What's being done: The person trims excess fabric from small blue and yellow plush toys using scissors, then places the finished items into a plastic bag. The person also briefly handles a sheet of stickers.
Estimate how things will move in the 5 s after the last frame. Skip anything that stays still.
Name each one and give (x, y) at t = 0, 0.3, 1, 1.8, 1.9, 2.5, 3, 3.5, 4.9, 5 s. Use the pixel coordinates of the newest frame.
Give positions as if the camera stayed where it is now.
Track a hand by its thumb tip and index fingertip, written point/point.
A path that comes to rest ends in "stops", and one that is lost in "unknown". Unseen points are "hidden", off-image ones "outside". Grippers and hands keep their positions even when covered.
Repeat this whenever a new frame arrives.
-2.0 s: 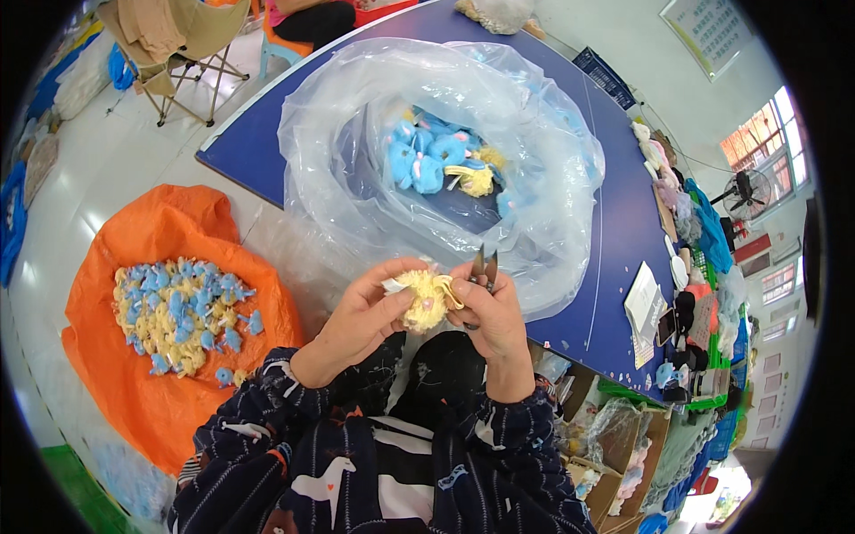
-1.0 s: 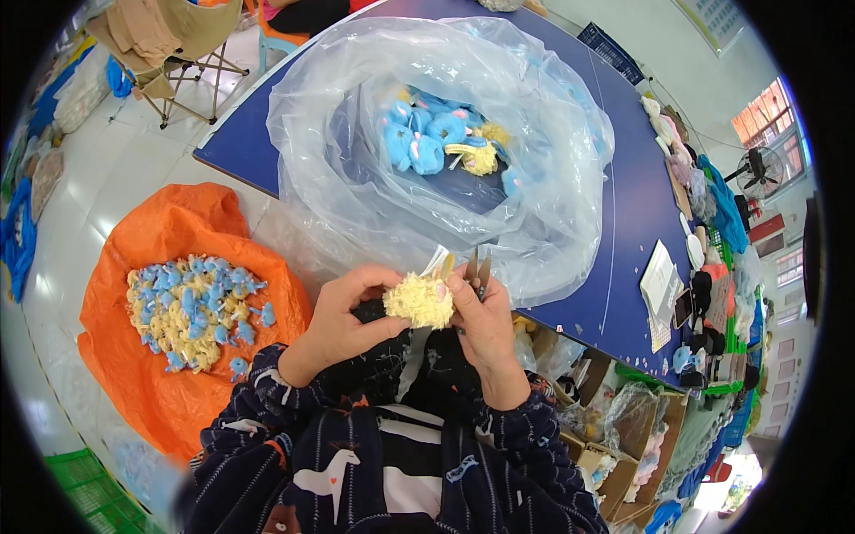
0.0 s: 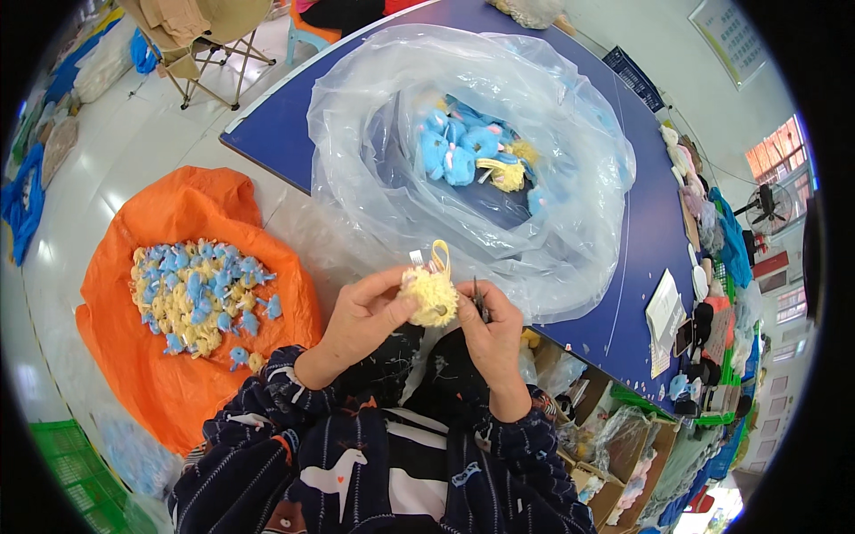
small dark thread scissors: (478, 300) (470, 314) (466, 294) (466, 293) (467, 293) (501, 307) (439, 302) hidden hidden (515, 178)
yellow fluffy plush toy: (429, 295) (432, 298) (433, 305) (430, 305) (432, 305) (419, 294) (377, 289) hidden hidden hidden
left hand: (412, 299)/(418, 268) (404, 289)/(411, 278) (398, 286)/(415, 287) (403, 293)/(414, 302) (402, 295)/(412, 302) (404, 300)/(408, 263) (365, 306)/(363, 270) (345, 293)/(345, 256) (280, 269)/(266, 231) (335, 288)/(332, 253)
right hand: (455, 299)/(457, 293) (436, 316)/(449, 290) (449, 303)/(433, 297) (450, 301)/(434, 297) (451, 300)/(435, 298) (465, 311)/(470, 281) (432, 297)/(438, 278) (459, 186)/(472, 178) (511, 178)/(524, 173) (508, 178)/(518, 174)

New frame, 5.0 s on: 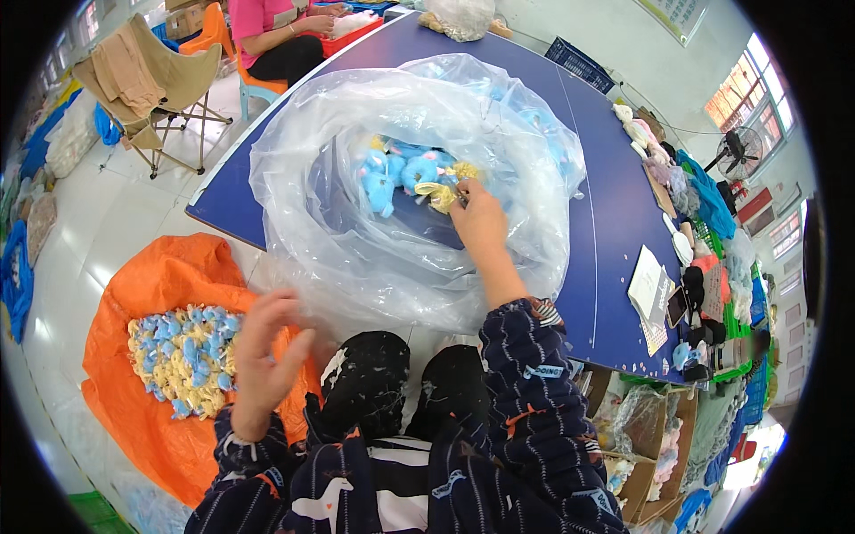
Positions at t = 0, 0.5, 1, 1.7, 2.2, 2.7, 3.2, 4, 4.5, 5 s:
small dark thread scissors: (462, 198) (461, 199) (414, 335) (448, 317) (429, 338) (432, 325) (449, 189) (471, 321) (401, 340) (427, 206)
yellow fluffy plush toy: (442, 198) (444, 193) (396, 299) (391, 328) (380, 337) (380, 339) (237, 344) hidden hidden hidden
blue plush toy: (421, 172) (421, 172) (421, 172) (421, 172) (421, 172) (421, 172) (421, 172) (400, 319) (351, 340) (313, 323)
left hand: (303, 337)/(294, 306) (382, 358)/(389, 340) (387, 329)/(374, 286) (366, 329)/(364, 310) (350, 321)/(364, 306) (375, 341)/(375, 318) (241, 345)/(229, 321) (392, 338)/(386, 290) (348, 350)/(339, 317) (302, 340)/(289, 299)
right hand: (455, 199)/(465, 193) (454, 206)/(463, 204) (391, 339)/(398, 338) (416, 325)/(420, 318) (401, 342)/(410, 342) (405, 333)/(405, 327) (429, 192)/(436, 180) (427, 323)/(436, 287) (392, 335)/(387, 316) (412, 209)/(419, 205)

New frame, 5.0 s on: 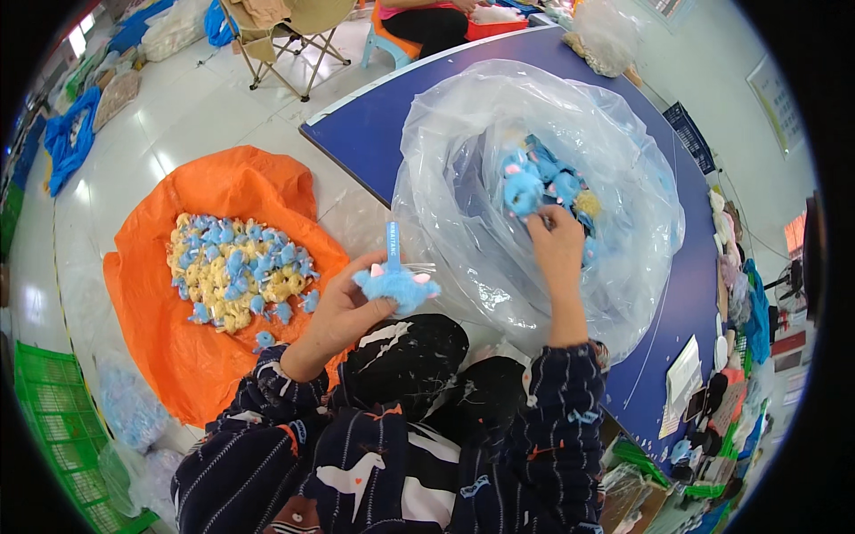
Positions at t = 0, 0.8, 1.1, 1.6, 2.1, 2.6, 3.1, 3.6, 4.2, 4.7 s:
small dark thread scissors: (546, 220) (570, 286) (547, 336) (516, 354) (522, 363) (491, 356) (507, 351) (521, 346) (537, 333) (548, 354)
blue plush toy: (397, 287) (321, 271) (438, 314) (461, 333) (459, 314) (457, 318) (460, 319) (461, 348) (474, 354) (495, 328)
blue plush toy: (522, 194) (539, 256) (564, 217) stops
left hand: (394, 302)/(393, 256) (322, 290)/(323, 247) (431, 328)/(437, 280) (458, 344)/(474, 311) (460, 327)/(466, 293) (455, 332)/(464, 309) (462, 334)/(467, 301) (458, 362)/(478, 329) (462, 331)/(477, 323) (505, 345)/(512, 294)
right hand: (534, 218)/(539, 216) (550, 281)/(551, 272) (526, 318)/(536, 300) (491, 343)/(499, 336) (504, 366)/(517, 335) (477, 355)/(488, 336) (491, 354)/(491, 334) (495, 342)/(497, 330) (514, 329)/(504, 325) (526, 349)/(531, 337)

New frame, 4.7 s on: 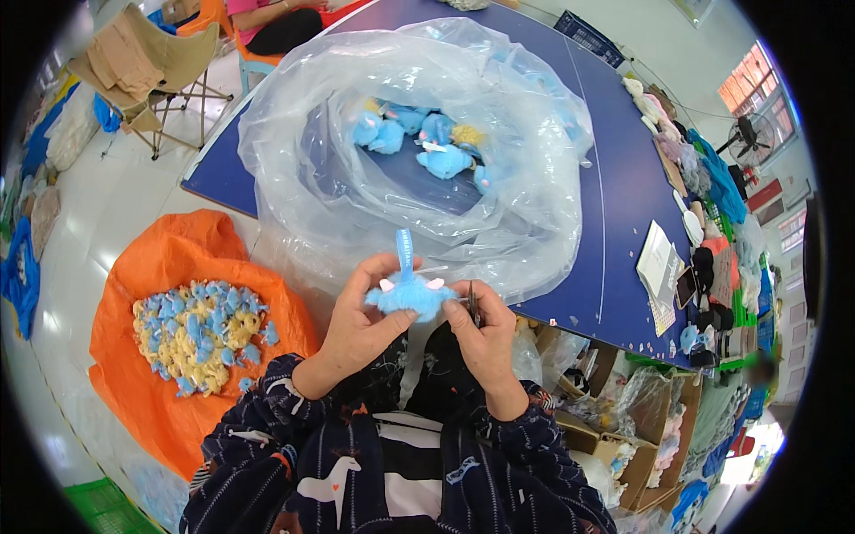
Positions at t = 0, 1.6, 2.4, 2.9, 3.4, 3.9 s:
small dark thread scissors: (472, 303) (654, 327) (572, 368) (583, 368) (578, 355) (583, 334)
blue plush toy: (409, 296) (567, 283) stops
sheet of red and white stickers: (663, 316) (660, 310) (602, 318) (597, 323) (605, 321) (583, 334)
left hand: (414, 311)/(404, 257) (538, 303)/(555, 263) (571, 347)/(576, 350) (562, 353)/(566, 349) (565, 349)/(570, 343) (565, 342)/(565, 335)
right hand: (444, 306)/(447, 292) (649, 332)/(653, 334) (579, 377)/(586, 357) (579, 370)/(591, 349) (570, 356)/(584, 331) (581, 347)/(586, 332)

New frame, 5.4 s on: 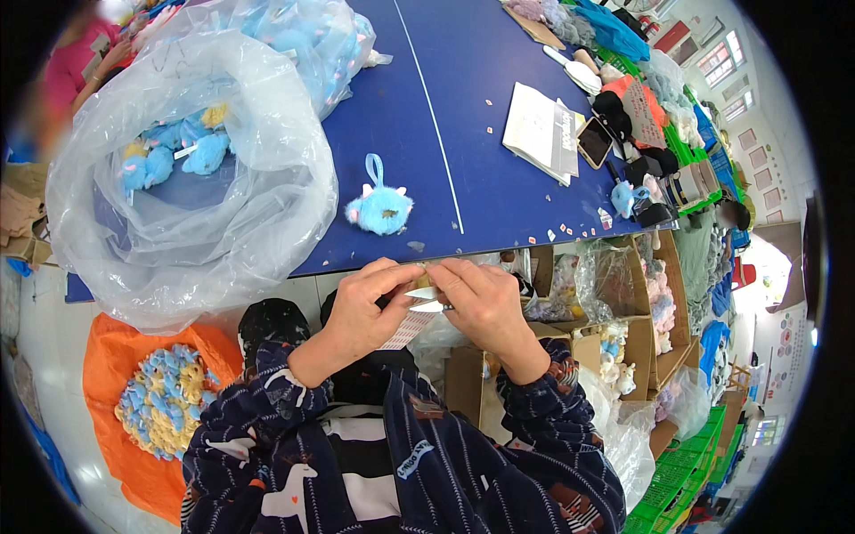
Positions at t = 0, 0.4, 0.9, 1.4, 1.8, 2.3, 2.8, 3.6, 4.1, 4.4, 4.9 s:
small dark thread scissors: (432, 300) (476, 278) (552, 189) (447, 235) (444, 265) (429, 248) (441, 270) (473, 275) (498, 279) (375, 230) (211, 168)
blue plush toy: (382, 211) (382, 211) (385, 198) (390, 231) (392, 233) (395, 236) (387, 237) (614, 326) hidden hidden hidden
blue plush toy: (207, 154) (207, 154) (207, 154) (207, 154) (207, 154) (207, 154) (207, 154) (207, 154) (207, 154) (207, 154) (180, 217)
sheet of red and white stickers: (409, 320) (423, 286) (499, 187) (506, 185) stops
left hand: (407, 291)/(418, 270) (406, 279)/(413, 259) (387, 221)/(379, 177) (389, 252)/(379, 217) (380, 252)/(380, 224) (380, 252)/(386, 226) (373, 250)/(369, 217) (328, 295)/(338, 268) (311, 330)/(312, 317) (247, 343)/(246, 330) (178, 313)/(178, 283)
right hand: (444, 290)/(434, 268) (455, 285)/(452, 278) (535, 181)/(533, 179) (420, 235)/(418, 234) (419, 257)/(425, 258) (409, 254)/(408, 247) (410, 261)/(422, 214) (605, 350)/(600, 344) (458, 263)/(444, 256) (201, 193)/(204, 181) (182, 184)/(202, 192)

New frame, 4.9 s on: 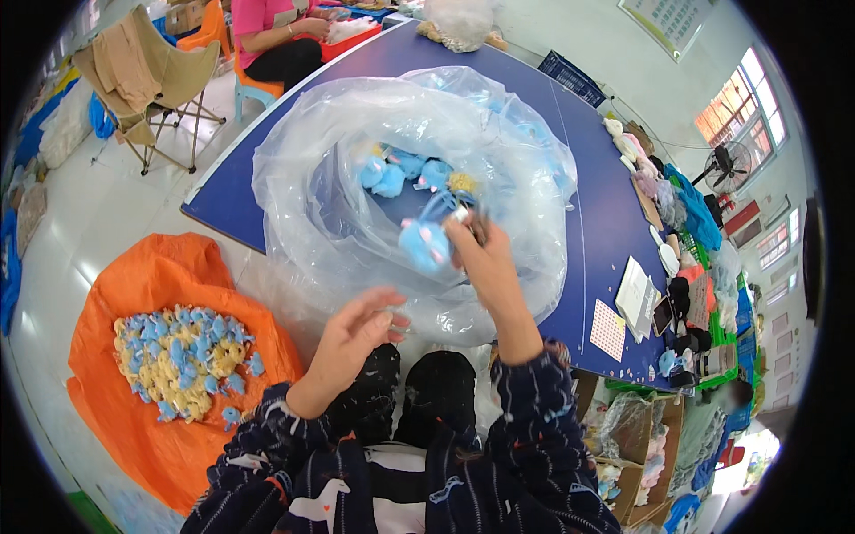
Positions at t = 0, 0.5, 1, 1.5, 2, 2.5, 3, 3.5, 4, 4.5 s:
small dark thread scissors: (478, 230) (467, 350) (477, 347) (470, 335) (472, 340) (470, 334) (448, 233) (462, 250) (479, 271) (498, 296)
blue plush toy: (425, 244) (414, 331) (424, 337) (416, 334) (416, 340) (416, 350) (193, 329) hidden hidden hidden
blue plush toy: (480, 224) (480, 224) (480, 224) (480, 224) (480, 224) (480, 224) (490, 229) (499, 233) (499, 232) (431, 318)
large clear plastic bag: (412, 207) (412, 207) (412, 207) (412, 207) (412, 207) (412, 207) (412, 207) (432, 224) (438, 229) (439, 231)
left hand: (388, 319)/(393, 293) (413, 348)/(410, 303) (401, 320)/(425, 312) (399, 326)/(413, 306) (406, 331)/(420, 307) (418, 354)/(419, 320) (203, 334)/(181, 294) (447, 301)/(449, 271) (449, 328)/(448, 300) (435, 335)/(436, 291)
right hand: (447, 223)/(450, 237) (436, 341)/(444, 319) (445, 332)/(447, 319) (444, 327)/(436, 316) (443, 338)/(445, 338) (453, 329)/(438, 341) (450, 239)/(455, 237) (509, 258)/(517, 248) (500, 240)/(505, 240) (462, 300)/(460, 288)

